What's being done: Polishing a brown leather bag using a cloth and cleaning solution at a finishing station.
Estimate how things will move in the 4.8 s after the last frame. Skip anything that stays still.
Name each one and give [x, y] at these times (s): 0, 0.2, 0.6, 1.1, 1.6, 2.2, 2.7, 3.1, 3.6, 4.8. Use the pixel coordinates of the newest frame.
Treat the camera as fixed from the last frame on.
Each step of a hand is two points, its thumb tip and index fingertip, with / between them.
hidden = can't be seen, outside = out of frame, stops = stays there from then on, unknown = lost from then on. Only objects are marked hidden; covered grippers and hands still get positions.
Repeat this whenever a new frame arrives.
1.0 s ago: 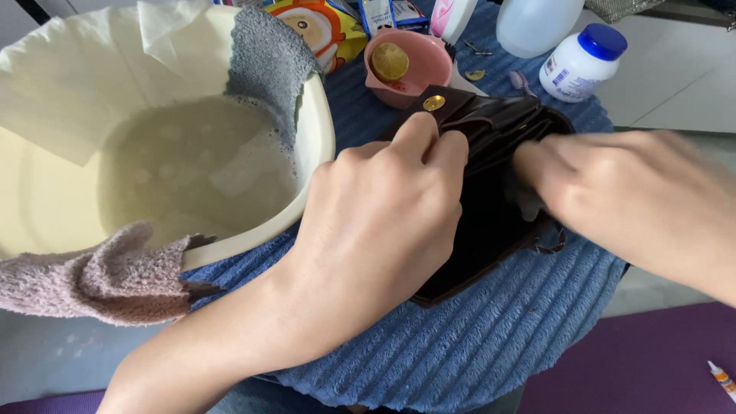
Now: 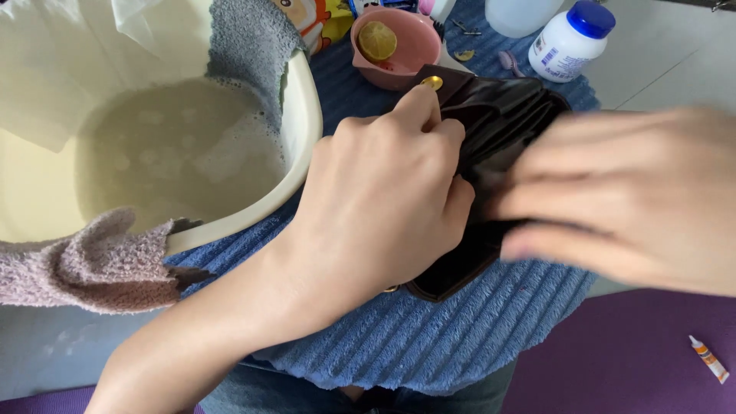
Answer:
dark brown leather bag: [474, 178] [476, 175] [473, 171] [473, 163] [469, 161] [475, 165] [471, 162] [460, 157] [451, 167] [469, 164]
light grey fluffy cloth: [490, 186] hidden hidden hidden hidden hidden hidden hidden hidden [584, 133]
left hand: [453, 174]/[423, 170] [451, 171]/[422, 170] [447, 167]/[420, 161] [444, 153]/[417, 143] [452, 165]/[464, 100] [455, 179]/[469, 121] [448, 170]/[462, 104] [426, 147]/[441, 86] [422, 152]/[435, 117] [442, 143]/[442, 111]
right hand: [499, 239]/[488, 202] [470, 243]/[493, 241] [465, 205]/[486, 212] [487, 168]/[494, 179] [487, 185]/[489, 199] [506, 207]/[508, 224] [544, 183]/[551, 191] [513, 171]/[528, 177] [454, 200]/[484, 204] [624, 179]/[572, 113]

